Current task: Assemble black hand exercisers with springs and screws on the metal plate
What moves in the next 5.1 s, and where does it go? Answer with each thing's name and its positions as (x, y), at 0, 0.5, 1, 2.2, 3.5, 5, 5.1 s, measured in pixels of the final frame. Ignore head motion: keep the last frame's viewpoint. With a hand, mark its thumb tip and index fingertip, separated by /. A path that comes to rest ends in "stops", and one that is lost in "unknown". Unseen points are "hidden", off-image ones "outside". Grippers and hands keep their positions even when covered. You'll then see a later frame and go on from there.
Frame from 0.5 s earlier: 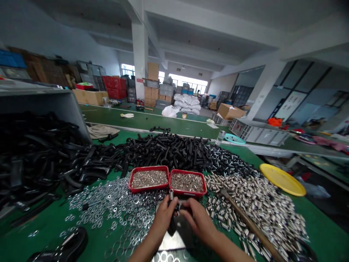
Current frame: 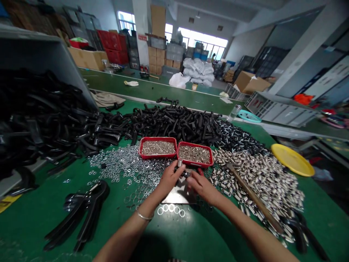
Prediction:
black exerciser handle with metal fitting: (183, 177) (185, 180) (185, 184) (174, 182) (180, 187) (192, 194) (193, 193)
wooden-handled hammer: (252, 195) (252, 195) (252, 195) (252, 191) (217, 190) (222, 196) (222, 196)
left hand: (185, 166)/(186, 168) (188, 170)/(189, 171) (189, 175)/(188, 175) (186, 152)/(187, 154) (188, 178)/(184, 178) (140, 138)/(138, 136) unknown
right hand: (188, 178)/(186, 183) (190, 178)/(184, 187) (190, 187)/(187, 195) (234, 184)/(229, 185) (213, 190)/(209, 190) (198, 173)/(193, 176) (199, 172)/(193, 176)

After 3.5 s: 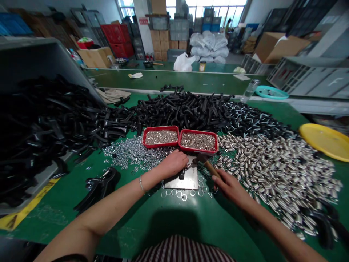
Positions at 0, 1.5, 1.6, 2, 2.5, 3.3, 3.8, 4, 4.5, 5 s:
black exerciser handle with metal fitting: (182, 173) (192, 180) (193, 179) (190, 177) (191, 188) (192, 192) (195, 192) (192, 191) (182, 200) (178, 181)
black exerciser handle with curved hook: hidden hidden hidden (125, 128) (177, 181) (179, 180) (182, 180) (184, 174) (180, 182) (171, 172)
wooden-handled hammer: (218, 177) (221, 184) stops
left hand: (189, 165)/(185, 165) (143, 129)/(141, 127) unknown
right hand: (213, 177)/(211, 177) (197, 160)/(193, 163) (198, 159)/(193, 163) (193, 160)/(191, 165) (193, 167)/(195, 171) (197, 169)/(200, 174) (196, 170)/(198, 174) (196, 171)/(198, 174) (187, 178)/(184, 182) (198, 141)/(200, 142)

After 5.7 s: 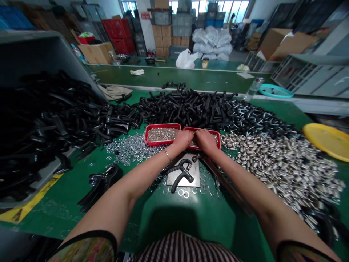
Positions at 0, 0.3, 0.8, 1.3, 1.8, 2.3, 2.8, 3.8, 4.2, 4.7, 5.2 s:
black exerciser handle with curved hook: (176, 167) (176, 167) (176, 167) (178, 165) (176, 166) (179, 168) (178, 169) (179, 168) (185, 175) (189, 176) (189, 174)
wooden-handled hammer: (224, 182) (224, 182) (224, 181) (224, 180) (224, 180) (228, 179) (223, 175) (224, 171) (261, 176) stops
red-handled screwdriver: hidden hidden hidden hidden hidden (203, 191) (203, 191) (203, 191) (209, 187) (207, 160) (193, 152)
left hand: (190, 135)/(191, 136) (187, 138)/(187, 138) (182, 164)/(181, 166) (186, 171)/(185, 170) (183, 177)/(186, 168) (183, 178)/(187, 169) (183, 177)/(183, 162) (184, 174)/(180, 156) (175, 169)/(176, 163) (183, 172)/(183, 164) (184, 172)/(182, 164)
right hand: (199, 135)/(195, 136) (200, 145)/(198, 145) (193, 161)/(194, 162) (194, 159)/(195, 160) (208, 166)/(211, 162) (212, 168)/(212, 167) (209, 170)/(209, 167) (214, 168)/(216, 165) (218, 168)/(224, 173) (206, 158)/(209, 158) (193, 154)/(195, 155)

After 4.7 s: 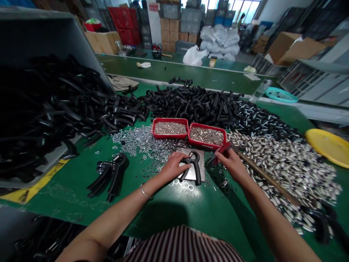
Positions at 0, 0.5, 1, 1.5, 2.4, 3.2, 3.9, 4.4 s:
red-handled screwdriver: (220, 152) (205, 145) (198, 148) (206, 146) hidden hidden (214, 161) (214, 161)
left hand: (189, 165)/(189, 158) (190, 166)/(188, 158) (191, 170)/(189, 158) (190, 169)/(188, 159) (161, 126)/(163, 127) (183, 149)/(184, 150) (193, 160)/(190, 160) (186, 150)/(187, 150)
right hand: (214, 153)/(216, 153) (201, 149)/(202, 150) (192, 152)/(196, 151) (203, 147)/(203, 148) (181, 128)/(182, 129) (190, 134)/(190, 135) (219, 183)/(219, 186) (212, 180)/(213, 181)

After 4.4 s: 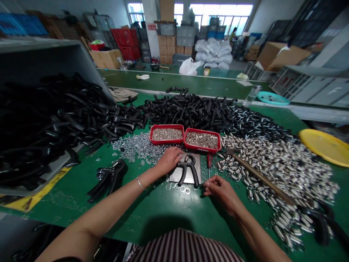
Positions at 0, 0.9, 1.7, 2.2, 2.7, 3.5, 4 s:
wooden-handled hammer: (259, 175) (259, 175) (259, 175) (259, 168) (217, 180) (218, 172) (220, 175)
left hand: (181, 154)/(183, 153) (163, 131)/(164, 132) (203, 188)/(214, 186) unknown
right hand: (206, 181)/(207, 183) (190, 165)/(187, 166) (218, 163)/(215, 158) (251, 165)/(253, 163) (213, 183)/(213, 182) (213, 171)/(215, 178) (216, 176)/(217, 184)

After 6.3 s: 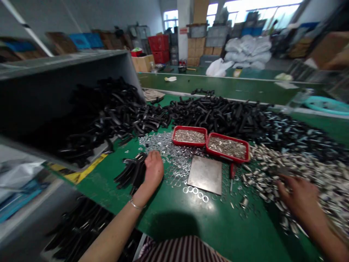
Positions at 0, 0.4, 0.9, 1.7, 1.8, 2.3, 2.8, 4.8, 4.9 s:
wooden-handled hammer: (300, 193) (311, 211) stops
small metal spring: hidden hidden (247, 166) (214, 178) (212, 180) (209, 178) (208, 179) (225, 179) (227, 179)
left hand: (155, 161)/(159, 154) (167, 164)/(171, 161) (168, 158)/(168, 159) (204, 168)/(204, 168) (205, 168)/(205, 165) (209, 173)/(205, 174) (210, 178)/(209, 178) (217, 180)/(214, 167) (219, 179)/(216, 167)
right hand: (273, 180)/(268, 178) (247, 169)/(245, 168) (250, 167)/(248, 168) (219, 176)/(218, 177) (218, 177)/(216, 178) (215, 179)/(214, 179) (217, 179)/(214, 179) (231, 179)/(232, 178) (232, 179)/(232, 178)

